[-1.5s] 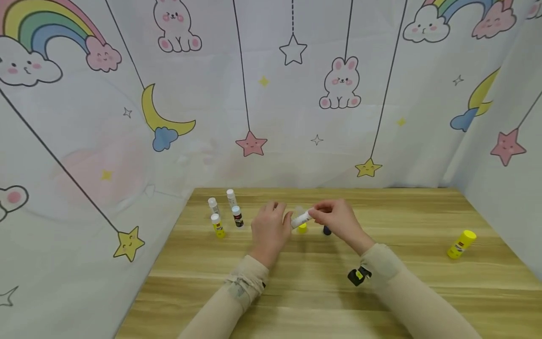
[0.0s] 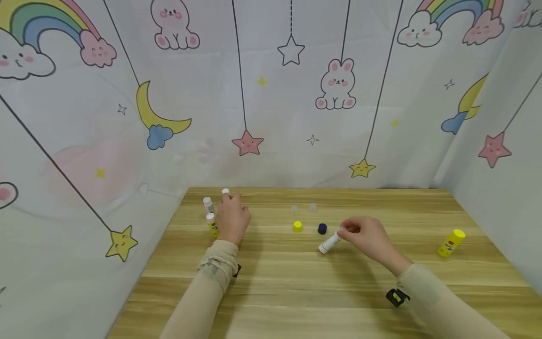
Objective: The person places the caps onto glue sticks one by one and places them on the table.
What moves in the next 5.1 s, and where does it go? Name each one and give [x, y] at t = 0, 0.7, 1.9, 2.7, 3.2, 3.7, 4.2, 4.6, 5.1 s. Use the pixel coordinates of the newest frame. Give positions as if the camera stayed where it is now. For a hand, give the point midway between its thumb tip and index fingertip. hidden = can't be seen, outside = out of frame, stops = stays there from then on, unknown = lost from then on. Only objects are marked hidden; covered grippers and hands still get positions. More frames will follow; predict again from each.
white glue stick with white cap: [331, 242] [360, 247] [407, 246] [427, 244] [428, 244] stops
dark blue glue stick: hidden hidden [239, 216] [237, 214] [238, 214] [241, 212] [243, 211] [246, 212] [250, 214]
left hand: [240, 200] [236, 204] [235, 207] [234, 212] [235, 213] [239, 210] [243, 210] [245, 211] [248, 212]
right hand: [333, 230] [359, 233] [402, 233] [419, 233] [422, 233] [424, 230] [413, 213] [391, 210] [360, 213]

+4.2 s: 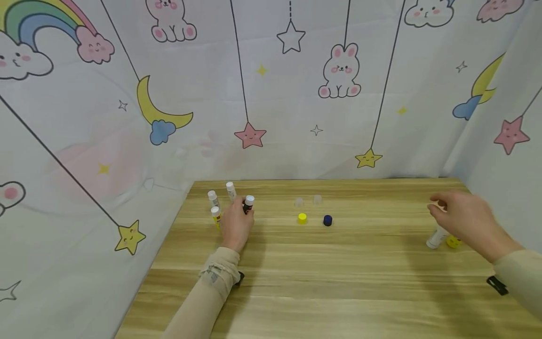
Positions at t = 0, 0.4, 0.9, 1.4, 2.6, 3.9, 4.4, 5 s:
dark blue glue stick: [247, 205] [250, 206] [254, 208] [258, 209] [264, 212] [270, 213] [276, 213] [283, 215]
dark blue cap: [328, 220] [328, 220] [328, 220] [328, 220] [328, 222] [326, 216] [326, 212] [323, 208]
left hand: [246, 204] [248, 205] [252, 206] [255, 210] [261, 212] [268, 213] [273, 212] [278, 215]
right hand: [421, 204] [398, 201] [366, 205] [340, 209] [318, 221] [316, 217] [315, 213] [313, 209]

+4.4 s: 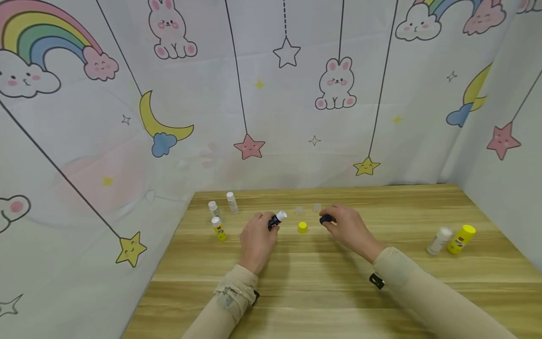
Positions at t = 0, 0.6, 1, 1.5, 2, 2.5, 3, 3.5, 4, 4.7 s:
dark blue glue stick: [276, 220] [283, 223] [286, 225] [290, 226] [291, 228] [294, 228] [296, 229] stops
dark blue cap: [325, 218] [322, 215] [320, 214] [314, 216] [311, 219] [309, 221] [309, 222] stops
left hand: [273, 220] [279, 223] [282, 225] [285, 227] [287, 228] [289, 229] [291, 230] [294, 230] stops
right hand: [315, 220] [312, 216] [311, 213] [304, 215] [301, 217] [300, 220] stops

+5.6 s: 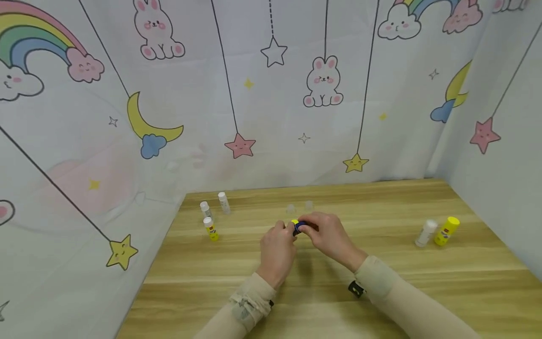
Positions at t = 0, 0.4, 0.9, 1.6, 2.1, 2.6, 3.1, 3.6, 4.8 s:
dark blue glue stick: [296, 230] [298, 229] [300, 225] [311, 228] [326, 234] [341, 235] [358, 235] [376, 233] [407, 231]
dark blue cap: [302, 225] [303, 224] [305, 220] [321, 220] [336, 225] [350, 226] [367, 225] [384, 224] [412, 222]
left hand: [289, 232] [289, 231] [292, 229] [276, 217] [254, 209] [239, 203] [223, 201] [213, 205] [208, 220]
right hand: [293, 224] [293, 223] [295, 220] [310, 221] [322, 226] [337, 227] [352, 226] [369, 225] [396, 223]

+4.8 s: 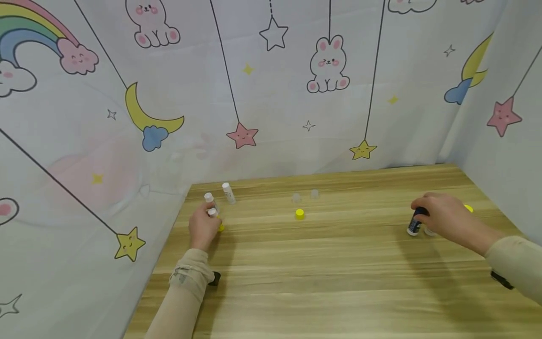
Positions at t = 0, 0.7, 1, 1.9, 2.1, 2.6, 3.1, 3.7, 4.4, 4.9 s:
small yellow glue stick: [217, 220] [217, 219] [217, 218] [232, 209] [234, 204] [241, 198] [246, 194] stops
left hand: [212, 212] [216, 216] [216, 216] [231, 207] [234, 205] [242, 198] [246, 195] [251, 195] stops
right hand: [405, 214] [407, 214] [407, 212] [396, 197] [385, 195] [352, 195] [327, 200] [305, 205] [289, 212] [289, 215]

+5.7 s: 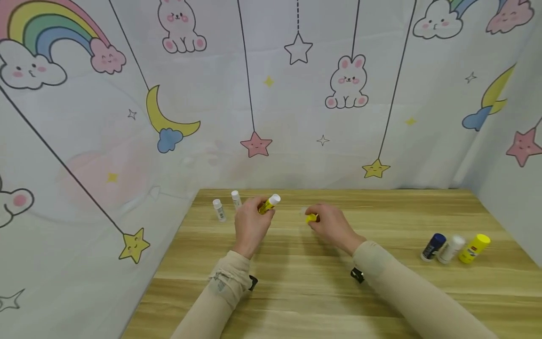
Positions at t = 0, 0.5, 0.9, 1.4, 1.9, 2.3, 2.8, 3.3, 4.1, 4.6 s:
small yellow glue stick: [269, 204] [274, 206] [280, 207] [285, 210] [290, 212] [294, 214] [296, 215] [297, 216] stops
left hand: [268, 204] [273, 205] [278, 207] [282, 209] [287, 213] [290, 215] [292, 216] stops
right hand: [301, 218] [304, 216] [305, 211] stops

